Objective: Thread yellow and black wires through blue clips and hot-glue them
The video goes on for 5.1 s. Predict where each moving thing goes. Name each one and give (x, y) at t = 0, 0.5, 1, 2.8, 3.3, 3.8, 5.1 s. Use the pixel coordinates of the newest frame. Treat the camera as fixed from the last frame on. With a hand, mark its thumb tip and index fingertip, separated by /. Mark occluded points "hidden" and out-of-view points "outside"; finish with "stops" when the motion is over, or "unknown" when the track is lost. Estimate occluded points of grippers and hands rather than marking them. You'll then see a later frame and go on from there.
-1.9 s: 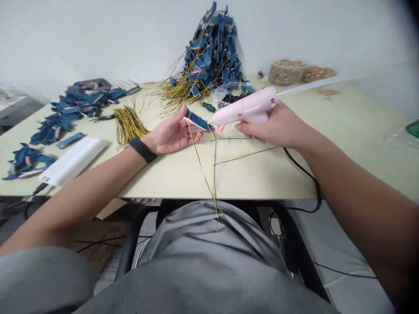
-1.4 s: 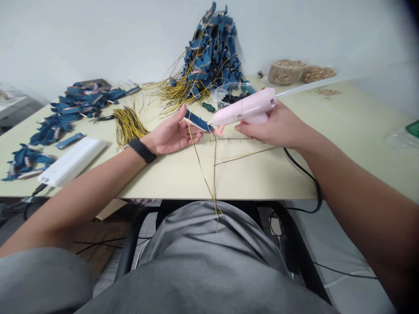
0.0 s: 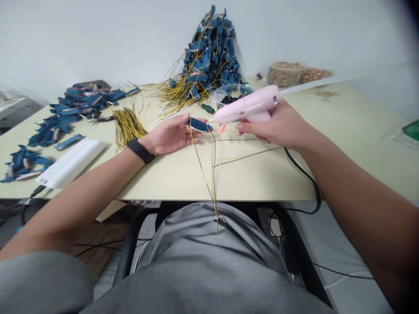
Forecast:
pink hot glue gun: (250, 106) (252, 103) (249, 105) (193, 90) (194, 91) (198, 92) (240, 100)
blue clip with yellow and black wires: (200, 126) (203, 137) (193, 138) stops
left hand: (195, 110)/(204, 123) (201, 145)/(205, 126) (188, 149)/(198, 126) (205, 71)/(202, 80) (173, 102)/(176, 101) (175, 121)/(181, 113) (184, 154)/(211, 127)
right hand: (230, 131)/(240, 127) (230, 126)/(246, 124) (233, 129)/(246, 127) (196, 110)/(193, 105) (197, 114)/(197, 113) (197, 115)/(198, 111) (228, 124)/(233, 127)

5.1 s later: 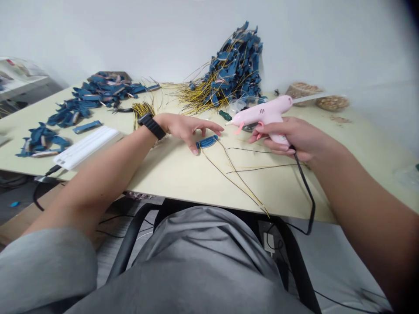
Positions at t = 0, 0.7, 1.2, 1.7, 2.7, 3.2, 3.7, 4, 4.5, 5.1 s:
pink hot glue gun: (265, 113) (263, 117) (264, 115) (267, 113) (249, 126) stops
left hand: (199, 156)/(227, 134) (197, 156)/(225, 133) (197, 155)/(220, 138) (186, 151)/(214, 135) (183, 151)/(210, 139) (184, 149)/(209, 139) (185, 150)/(210, 140) (185, 150)/(210, 140) (184, 152)/(211, 140) (181, 153)/(210, 140)
right hand: (248, 134)/(252, 137) (246, 136)/(250, 141) (248, 134)/(252, 139) (252, 135)/(255, 137) (228, 148)/(238, 147) (225, 148)/(242, 148) (230, 148)/(242, 148) (233, 146)/(242, 149) stops

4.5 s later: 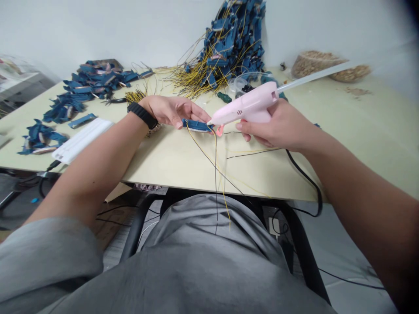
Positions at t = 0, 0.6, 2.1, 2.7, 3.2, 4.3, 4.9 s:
right hand: (231, 128)/(242, 130) (234, 128)/(245, 131) (232, 132)/(251, 133) (235, 131)/(253, 135) (235, 131)/(254, 135) (231, 129)/(245, 133) (232, 130)/(243, 135)

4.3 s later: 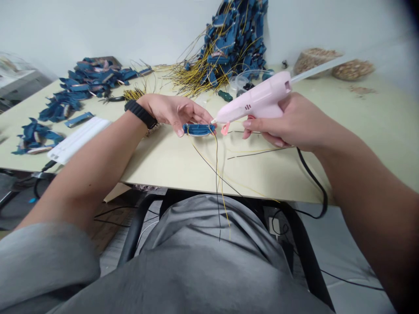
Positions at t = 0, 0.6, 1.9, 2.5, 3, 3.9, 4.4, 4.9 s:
pink hot glue gun: (257, 99) (254, 100) (246, 109) (247, 108) (256, 102) (250, 104) (249, 106) (253, 103)
left hand: (179, 142)/(207, 130) (180, 143)/(210, 130) (190, 149)/(215, 138) (192, 148)/(214, 138) (189, 147)/(212, 136) (197, 146)/(213, 137) (208, 139)/(216, 127) (192, 147)/(212, 137)
right hand: (233, 128)/(247, 132) (234, 129)/(245, 134) (228, 136)/(252, 138) (229, 136)/(249, 136) (234, 130)/(260, 131) (232, 133)/(251, 131) (236, 133)/(251, 134) (236, 133)/(255, 135)

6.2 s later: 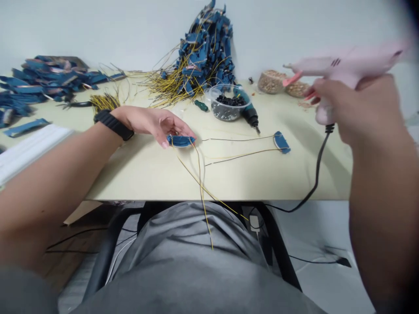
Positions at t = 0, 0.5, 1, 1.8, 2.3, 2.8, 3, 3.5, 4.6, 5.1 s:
pink hot glue gun: (344, 68) (316, 118) (316, 120) (324, 116) stops
blue clip with yellow and black wires: (181, 140) (181, 138) (176, 120) (179, 123) (179, 124) (179, 128) (178, 130) (179, 131) (276, 109) (264, 114)
blue clip with yellow and black wires: (282, 142) (282, 142) (282, 142) (282, 142) (282, 142) (282, 142) hidden hidden (281, 142) (253, 81)
left hand: (168, 154)/(195, 141) (165, 152)/(194, 136) (162, 141)/(190, 116) (172, 141)/(193, 118) (170, 145)/(189, 120) (170, 145)/(191, 120) (167, 150)/(196, 123) (171, 149)/(198, 113) (285, 157)/(289, 134) (272, 120)/(276, 101)
right hand: (313, 96)/(310, 97) (301, 135)/(305, 134) (309, 148)/(328, 138) (190, 132)/(188, 135) unknown

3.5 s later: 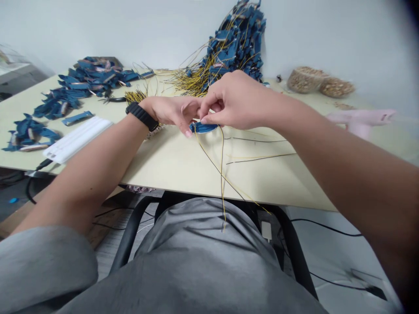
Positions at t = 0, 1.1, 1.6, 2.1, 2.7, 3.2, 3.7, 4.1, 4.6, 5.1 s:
blue clip with yellow and black wires: (204, 127) (321, 109) (306, 112) (284, 105) (272, 113) (286, 112) (293, 131) (299, 146) (304, 144) (303, 143)
blue clip with yellow and black wires: hidden (310, 146) (287, 78) outside hidden hidden hidden hidden hidden hidden
left hand: (196, 144)/(223, 111) (314, 163)/(321, 137) (304, 121)/(310, 100) outside (265, 150)/(263, 105) (234, 159)/(246, 118) (284, 161)/(288, 119) (304, 159)/(295, 137) (305, 159)/(301, 139) (302, 159)/(298, 139)
right hand: (206, 123)/(204, 126) (343, 96)/(331, 106) (316, 104)/(318, 115) (286, 102)/(288, 111) (275, 112)/(273, 114) (285, 110)/(287, 112) unknown

